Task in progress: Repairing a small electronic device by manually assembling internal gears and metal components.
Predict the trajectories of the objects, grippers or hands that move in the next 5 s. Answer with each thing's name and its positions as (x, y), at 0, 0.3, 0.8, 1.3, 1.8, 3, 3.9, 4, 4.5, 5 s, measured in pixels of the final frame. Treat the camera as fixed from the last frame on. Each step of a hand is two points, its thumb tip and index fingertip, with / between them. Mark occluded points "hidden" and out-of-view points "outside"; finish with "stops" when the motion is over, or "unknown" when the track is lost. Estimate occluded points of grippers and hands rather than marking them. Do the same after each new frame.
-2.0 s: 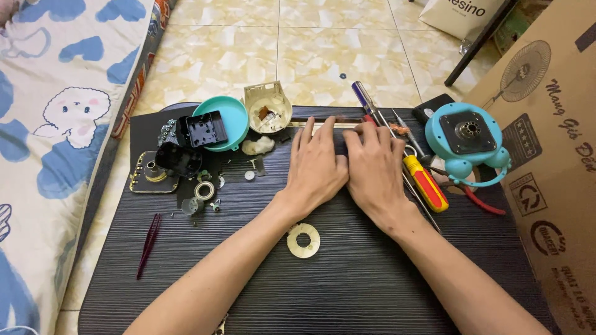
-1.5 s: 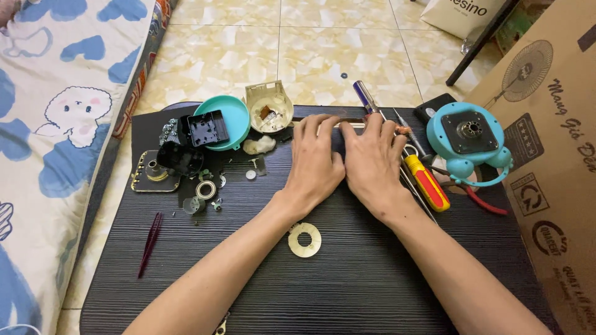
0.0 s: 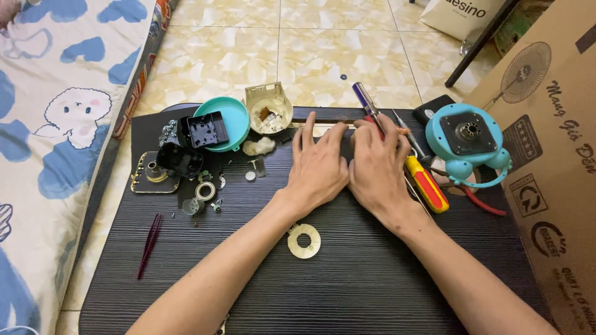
cream plastic ring disc with metal prongs: (304, 241) (304, 241) (304, 241) (304, 241) (304, 241) (307, 203) (324, 136) (322, 137) stops
silver metal tweezers: hidden hidden hidden hidden hidden (391, 170) (379, 158) (378, 156) (372, 150) (368, 157)
left hand: (336, 161)/(344, 125) (338, 162)/(344, 129) (334, 156)/(341, 148) (346, 189)/(334, 176) (347, 190)/(331, 178) (310, 145)/(315, 140) (317, 132)/(328, 119) stops
right hand: (356, 163)/(354, 146) (353, 162)/(348, 138) (354, 156)/(357, 137) (359, 154)/(339, 114) (372, 154)/(356, 115) (311, 216)/(311, 196) (363, 165)/(366, 151) (374, 171)/(376, 154) (381, 182)/(379, 164) (371, 171)/(370, 152)

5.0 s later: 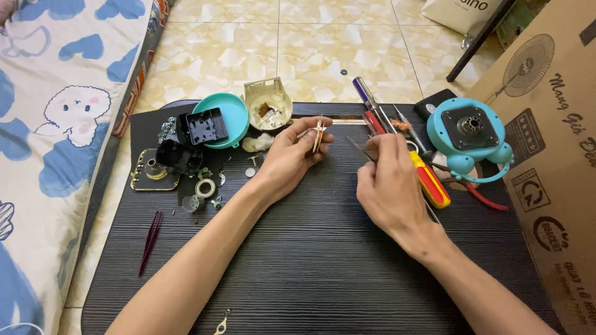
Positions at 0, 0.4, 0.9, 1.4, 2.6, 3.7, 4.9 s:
silver metal tweezers: (367, 154) (374, 135) (374, 129) (369, 128) (372, 126) (381, 137) (363, 142)
left hand: (314, 131)/(328, 117) (315, 131)/(324, 117) (315, 131)/(320, 124) (318, 130)/(323, 123) (315, 130)/(321, 123) (309, 114)/(314, 110) (307, 118)/(310, 115)
right hand: (370, 168)/(369, 148) (379, 123)/(365, 117) (374, 129)/(373, 122) (368, 126)/(370, 123) (369, 125)/(372, 122) (378, 134)/(382, 129) (368, 151)/(362, 144)

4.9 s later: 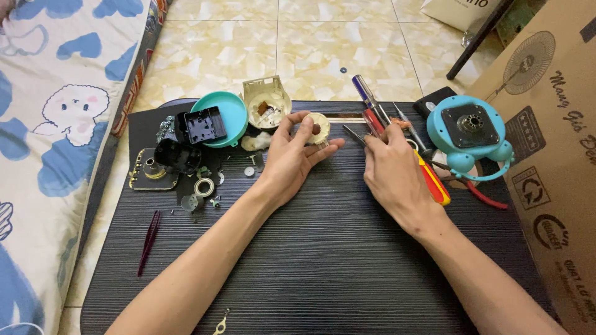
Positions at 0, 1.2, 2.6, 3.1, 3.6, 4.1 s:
left hand: (305, 116)/(308, 113) (312, 120)/(308, 117) (318, 123)/(307, 109) stops
right hand: (367, 148)/(361, 142) (353, 134)/(343, 137) (334, 145)/(329, 149) (390, 113)/(385, 105) (332, 143)/(321, 145) (388, 114)/(380, 110)

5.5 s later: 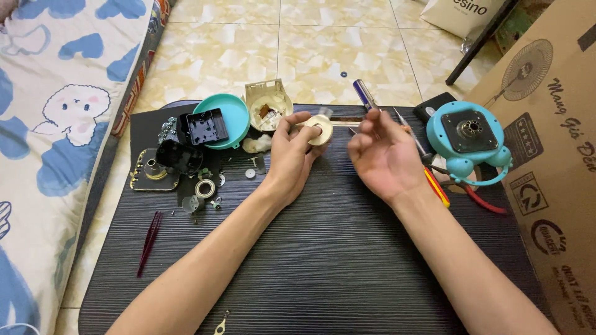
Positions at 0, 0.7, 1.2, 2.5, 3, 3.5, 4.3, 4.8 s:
right hand: (386, 110)/(373, 110) (388, 115)/(378, 109) (339, 140)/(331, 141) (342, 136)/(333, 139) (380, 118)/(369, 118) (373, 110)/(362, 110) (372, 119)/(362, 115) (357, 123)/(345, 122)

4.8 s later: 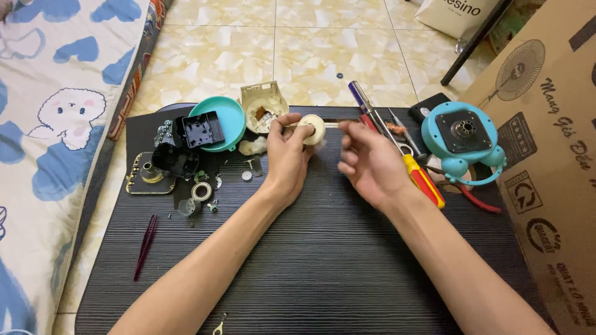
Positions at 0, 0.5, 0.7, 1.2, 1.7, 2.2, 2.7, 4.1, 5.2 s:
left hand: (311, 125)/(299, 116) (310, 126)/(299, 116) (311, 128)/(297, 119) (311, 127)/(297, 116) (309, 126)/(296, 116) (312, 127)/(301, 116) (308, 126)/(296, 117) (304, 125)/(292, 115) (303, 127)/(287, 118)
right hand: (353, 123)/(341, 122) (339, 140)/(328, 140) (367, 119)/(355, 119) (350, 126)/(341, 125) (350, 129)/(339, 131) (363, 119)/(352, 118) (329, 148)/(317, 148) (366, 131)/(357, 125) (357, 123)/(345, 121)

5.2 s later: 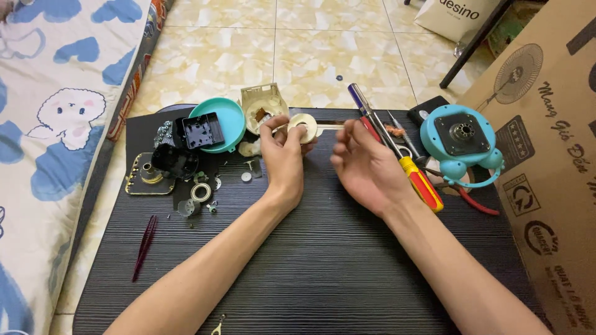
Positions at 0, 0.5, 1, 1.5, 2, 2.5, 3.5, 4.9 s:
right hand: (358, 124)/(345, 122) (347, 125)/(337, 128) (358, 124)/(345, 123) (355, 121)/(345, 125) (346, 132)/(341, 136) (365, 113)/(356, 114) (371, 114)/(361, 112) (358, 128)/(346, 125)

